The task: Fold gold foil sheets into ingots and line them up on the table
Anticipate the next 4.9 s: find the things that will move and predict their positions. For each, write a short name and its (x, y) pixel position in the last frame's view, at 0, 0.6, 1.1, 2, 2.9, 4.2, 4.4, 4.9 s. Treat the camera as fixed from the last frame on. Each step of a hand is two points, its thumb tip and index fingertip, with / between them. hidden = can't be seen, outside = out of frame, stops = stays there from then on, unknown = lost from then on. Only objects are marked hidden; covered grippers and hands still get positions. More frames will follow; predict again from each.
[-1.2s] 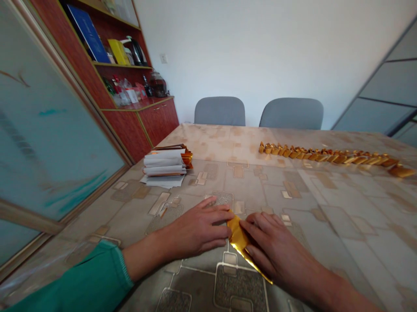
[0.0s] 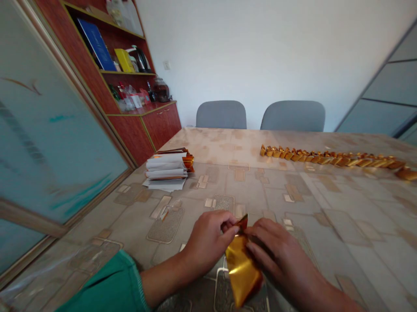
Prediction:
gold foil sheet: (243, 264) (248, 276) (243, 271) (235, 272) (252, 255) (250, 258) (244, 248) (234, 250)
left hand: (238, 228)/(238, 234) (251, 246)/(252, 250) (247, 240)/(245, 246) (242, 239)/(241, 243) (246, 262)/(240, 263) (244, 222)/(242, 212) (239, 217)/(236, 219) (246, 224)/(249, 227)
right hand: (250, 243)/(247, 244) (256, 225)/(264, 243) (261, 225)/(257, 223) (262, 227)/(257, 220) (255, 241)/(261, 246) (272, 227)/(259, 212) (278, 248)/(252, 233) (244, 257)/(240, 262)

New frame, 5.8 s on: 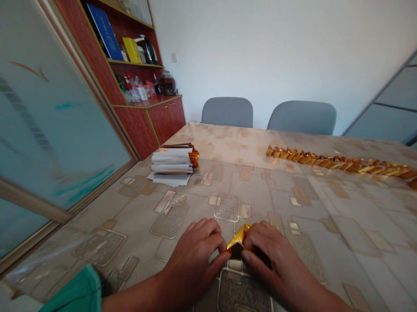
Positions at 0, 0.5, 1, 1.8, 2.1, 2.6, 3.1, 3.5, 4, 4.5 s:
gold foil sheet: (238, 238) (236, 244) (235, 246) (240, 243) (241, 242) (246, 241) (248, 239) (248, 240) (247, 242) (249, 236)
left hand: (225, 252)/(223, 258) (221, 248)/(220, 252) (221, 250)/(218, 253) (239, 264)/(235, 271) (237, 265)/(230, 272) (222, 272)/(235, 266) (229, 307)/(244, 260) (233, 309)/(243, 261) (243, 251)/(240, 244) (236, 232)/(236, 239)
right hand: (243, 250)/(250, 260) (245, 241)/(244, 249) (245, 242)/(243, 248) (244, 250)/(249, 255) (247, 256)/(247, 263) (264, 282)/(240, 266) (268, 290)/(239, 260) (272, 288)/(243, 264) (253, 229)/(248, 230) (258, 237)/(264, 243)

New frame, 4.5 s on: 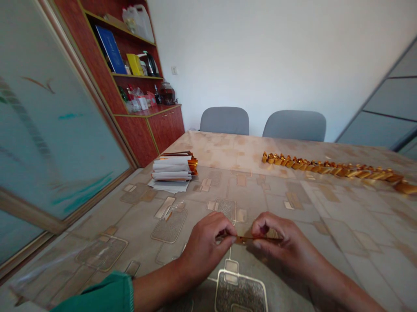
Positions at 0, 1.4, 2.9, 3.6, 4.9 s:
gold foil sheet: (245, 239) (245, 261) (245, 260) (248, 260) (251, 255)
left hand: (233, 235)/(233, 242) (236, 287)/(241, 278) (243, 299)/(249, 274) (243, 296)/(252, 272) (230, 306)/(250, 277)
right hand: (254, 240)/(259, 245) (256, 262)/(257, 271) (252, 251)/(257, 258) (249, 245)/(254, 250) (265, 302)/(248, 266)

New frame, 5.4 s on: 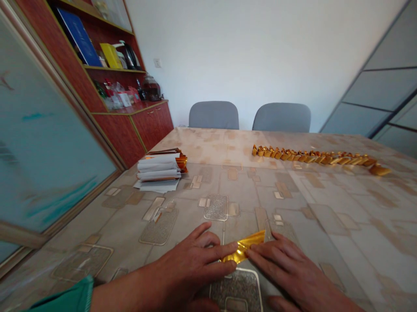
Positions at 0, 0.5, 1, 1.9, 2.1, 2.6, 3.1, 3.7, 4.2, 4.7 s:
gold foil sheet: (242, 248) (241, 249) (238, 252) (237, 251) (238, 252) (240, 237) (236, 218) (236, 221) (240, 222) (241, 217)
left hand: outside/(245, 273) outside/(241, 272) (225, 287)/(233, 271) (239, 255)/(232, 243) (235, 257)/(230, 250) (235, 236)/(231, 246) (230, 212)/(224, 224) (235, 217)/(225, 228) (243, 238)/(229, 231) (244, 239)/(234, 225)
right hand: (265, 298)/(243, 258) (264, 297)/(243, 264) (247, 254)/(240, 256) (250, 241)/(246, 244) (249, 244)/(244, 246) (241, 233)/(246, 243) (249, 216)/(241, 223) (248, 212)/(244, 227) (242, 219)/(242, 228) (245, 214)/(242, 219)

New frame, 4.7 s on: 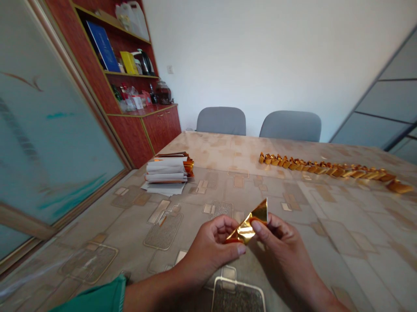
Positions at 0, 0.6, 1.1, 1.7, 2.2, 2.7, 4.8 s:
gold foil sheet: (248, 228) (246, 232) (247, 247) (245, 262) (239, 233) (238, 233) (237, 241)
left hand: (251, 252)/(241, 236) (248, 236)/(236, 240) (246, 247)/(233, 249) (250, 250)/(243, 256) (246, 231)/(238, 235) (241, 228)/(232, 232) (240, 234)/(231, 236)
right hand: (252, 225)/(249, 230) (249, 228)/(247, 234) (265, 225)/(247, 222) (244, 250)/(247, 253) (244, 238)/(248, 246) (248, 238)/(245, 245) (245, 268)/(238, 253)

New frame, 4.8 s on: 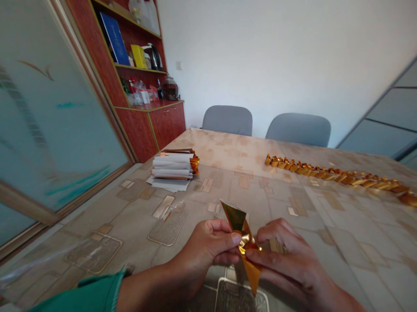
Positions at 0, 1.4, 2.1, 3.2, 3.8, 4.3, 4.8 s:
gold foil sheet: (244, 243) (243, 227) (243, 225) (243, 225) (247, 232) (242, 230) (244, 234)
left hand: (248, 236)/(237, 237) (251, 236)/(243, 241) (250, 236)/(244, 239) (249, 233)/(246, 239) (255, 245)/(253, 254) (251, 239)/(245, 245) (254, 244)/(250, 248)
right hand: (252, 271)/(246, 255) (253, 248)/(253, 256) (255, 236)/(256, 246) (253, 241)/(253, 252) (246, 247)/(256, 259) (250, 244)/(255, 255) (248, 244)/(257, 260)

